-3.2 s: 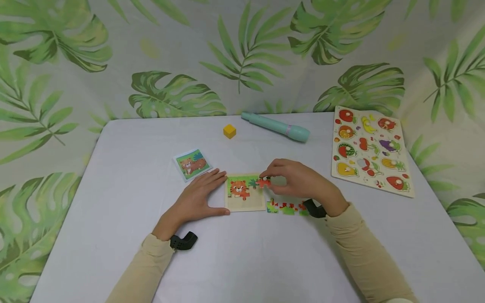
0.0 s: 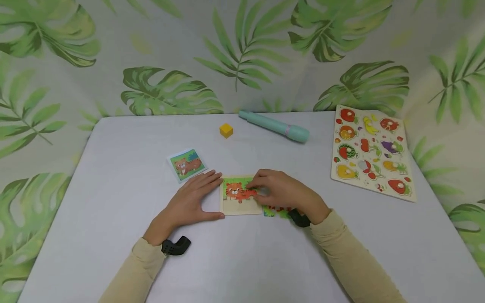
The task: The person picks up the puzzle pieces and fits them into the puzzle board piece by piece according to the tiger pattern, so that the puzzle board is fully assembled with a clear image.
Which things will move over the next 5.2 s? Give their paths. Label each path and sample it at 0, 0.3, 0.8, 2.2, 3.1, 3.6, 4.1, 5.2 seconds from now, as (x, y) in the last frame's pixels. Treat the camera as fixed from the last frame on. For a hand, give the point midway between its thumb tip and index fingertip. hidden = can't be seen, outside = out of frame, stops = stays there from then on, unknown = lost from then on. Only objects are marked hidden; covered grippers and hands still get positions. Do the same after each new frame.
right hand: (254, 192) (254, 193) (254, 194) (254, 195) (260, 193) (266, 200) (269, 206) (271, 210)

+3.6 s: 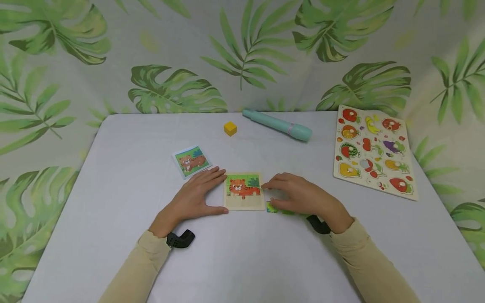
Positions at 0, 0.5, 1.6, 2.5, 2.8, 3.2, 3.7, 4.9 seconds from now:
green and blue corner puzzle piece: (272, 207) (272, 207) (271, 205) (272, 204) (270, 202) (266, 199) (259, 197) (244, 200)
right hand: (269, 196) (272, 203) (274, 207) (275, 204) (273, 202) (269, 200) (263, 198) (248, 200)

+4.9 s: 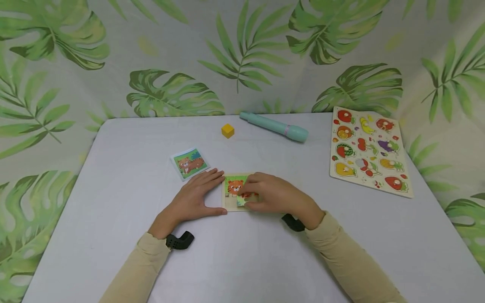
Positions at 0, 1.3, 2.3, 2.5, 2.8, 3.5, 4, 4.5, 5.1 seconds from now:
green and blue corner puzzle piece: (242, 200) (231, 203) stops
right hand: (246, 200) (236, 203) (235, 202) (236, 202) (236, 203) (253, 197) (271, 192) (280, 195) (286, 202)

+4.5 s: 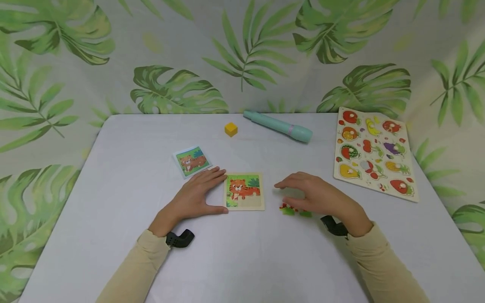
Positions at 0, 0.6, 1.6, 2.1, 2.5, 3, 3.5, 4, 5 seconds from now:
green edge puzzle piece with tiger legs: (287, 210) (287, 210) (288, 208) (285, 206) (280, 202) (270, 197) (258, 196) (249, 200) (243, 202)
right hand: (283, 196) (289, 203) (289, 209) (287, 206) (282, 203) (272, 197) (261, 197) (252, 199) (247, 201)

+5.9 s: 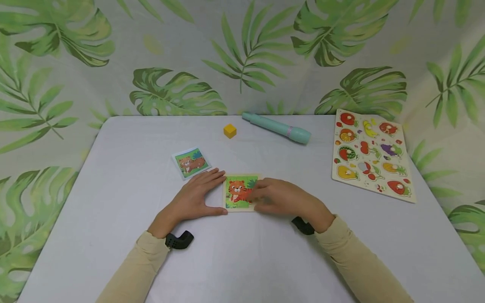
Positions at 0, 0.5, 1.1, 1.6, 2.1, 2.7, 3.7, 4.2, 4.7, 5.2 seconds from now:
green and orange corner puzzle piece: (304, 213) (304, 213) (304, 213) (304, 213) (304, 213) (304, 213) (304, 212) (302, 211) (298, 207) (285, 203)
right hand: (254, 205) (253, 207) (257, 207) (270, 205) (282, 206) (296, 209) (306, 212) (305, 212) (300, 206) (289, 203)

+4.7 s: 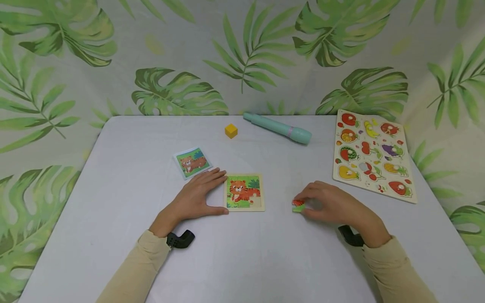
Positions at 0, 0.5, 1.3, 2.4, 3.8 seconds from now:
green and orange corner puzzle piece: (299, 206) (286, 202) (269, 200) (256, 201) (255, 202)
right hand: (301, 206) (290, 203) (273, 200) (259, 203) (258, 203)

